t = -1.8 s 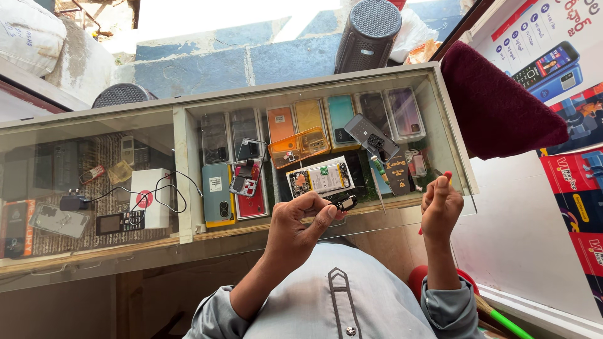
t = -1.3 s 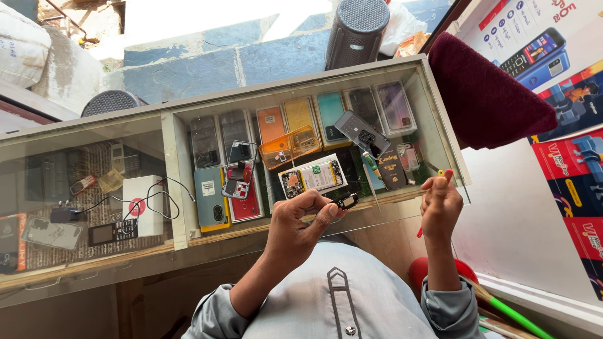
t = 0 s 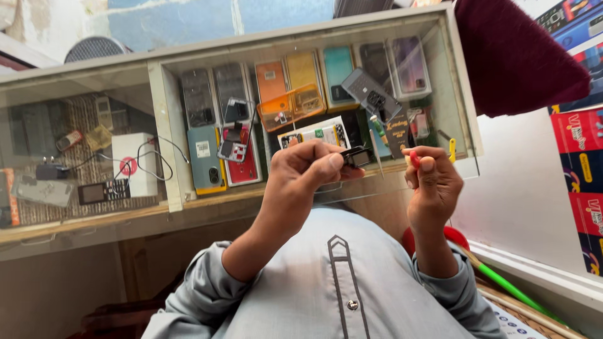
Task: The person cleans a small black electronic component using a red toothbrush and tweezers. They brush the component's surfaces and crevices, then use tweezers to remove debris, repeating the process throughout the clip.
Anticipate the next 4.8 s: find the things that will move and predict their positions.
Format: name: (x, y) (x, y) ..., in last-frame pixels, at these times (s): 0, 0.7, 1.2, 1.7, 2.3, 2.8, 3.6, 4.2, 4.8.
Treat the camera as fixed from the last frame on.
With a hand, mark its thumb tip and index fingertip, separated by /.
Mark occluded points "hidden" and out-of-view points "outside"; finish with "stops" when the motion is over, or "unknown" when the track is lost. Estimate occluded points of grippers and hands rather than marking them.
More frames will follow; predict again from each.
red toothbrush: (416, 164) (373, 157) (361, 165) (380, 158) (425, 123) (413, 134) (425, 128) (425, 128) (422, 124)
small black electronic component: (354, 157) (337, 158) (341, 154) (339, 157) (351, 217) (270, 167) (218, 135) (231, 141) (233, 132)
left hand: (334, 161)/(338, 173) (325, 156)/(332, 168) (325, 152)/(328, 168) (326, 154)/(332, 168) (344, 217)/(330, 224) (335, 204)/(331, 203) (210, 139)/(209, 139) (226, 150)/(221, 149) (229, 148)/(233, 139)
right hand: (428, 160)/(410, 157) (356, 148)/(368, 151) (348, 154)/(358, 155) (363, 140)/(369, 149) (424, 123)/(428, 120) (412, 138)/(421, 124) (422, 131)/(427, 120) (420, 130)/(433, 115) (409, 119)/(419, 106)

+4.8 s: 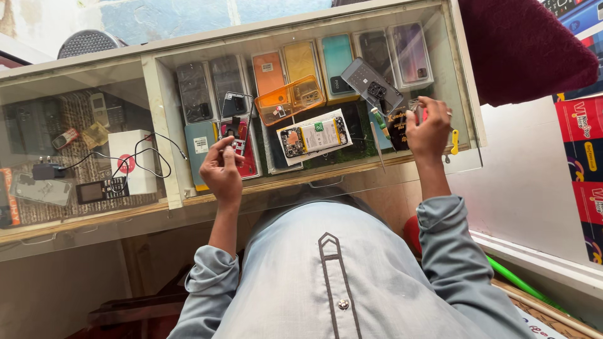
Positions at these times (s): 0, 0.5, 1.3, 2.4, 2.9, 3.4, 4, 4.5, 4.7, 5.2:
red toothbrush: (424, 118) (424, 126) (425, 137) (425, 137) (425, 137) (425, 137) (425, 137) (425, 137) (422, 136) (441, 137)
tiny silver rectangular component: hidden hidden hidden (412, 144) (424, 187) (445, 210) (460, 214) (452, 197) (452, 197) (459, 198)
left hand: (228, 147)/(231, 138) (272, 158)/(277, 151) (316, 175)/(322, 169) (343, 177)/(349, 175) (417, 184)/(420, 177) (445, 218)/(452, 198) (465, 224)/(469, 203) (452, 206)/(456, 191) (452, 205)/(456, 191) (457, 204)/(461, 196)
right hand: (410, 113)/(421, 99) (396, 97)/(399, 89) (439, 139)/(440, 136) (413, 147)/(417, 144) (435, 190)/(431, 192) (455, 212)/(453, 221) (469, 216)/(463, 221) (453, 149)/(457, 147) (421, 143)/(430, 133) (451, 146)/(451, 135)

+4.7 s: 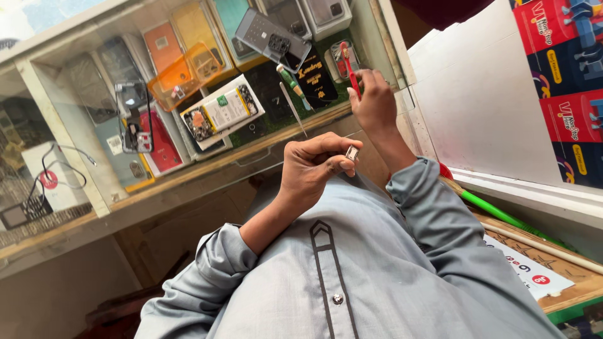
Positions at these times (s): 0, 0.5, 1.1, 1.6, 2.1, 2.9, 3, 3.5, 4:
red toothbrush: (353, 80) (371, 77) (396, 215) (438, 237) (449, 250) (455, 242) (457, 228) (457, 231) (437, 249)
tiny silver rectangular component: (351, 153) (353, 154) (382, 194) (425, 224) (433, 226) (447, 228) (449, 228) (446, 230) (453, 235)
left hand: (352, 163)/(356, 144) (347, 162)/(359, 150) (379, 203)/(385, 188) (420, 232)/(427, 221) (449, 244)/(456, 233) (448, 240)/(452, 227) (444, 234)/(449, 222) (444, 234)/(449, 225) (449, 241)/(455, 228)
right hand: (349, 89)/(356, 76) (377, 86)/(375, 72) (406, 218)/(390, 219) (450, 251)/(438, 261) (472, 252)/(461, 263) (469, 243)/(462, 250) (476, 240)/(467, 246) (466, 245)/(464, 257) (463, 242)/(464, 260)

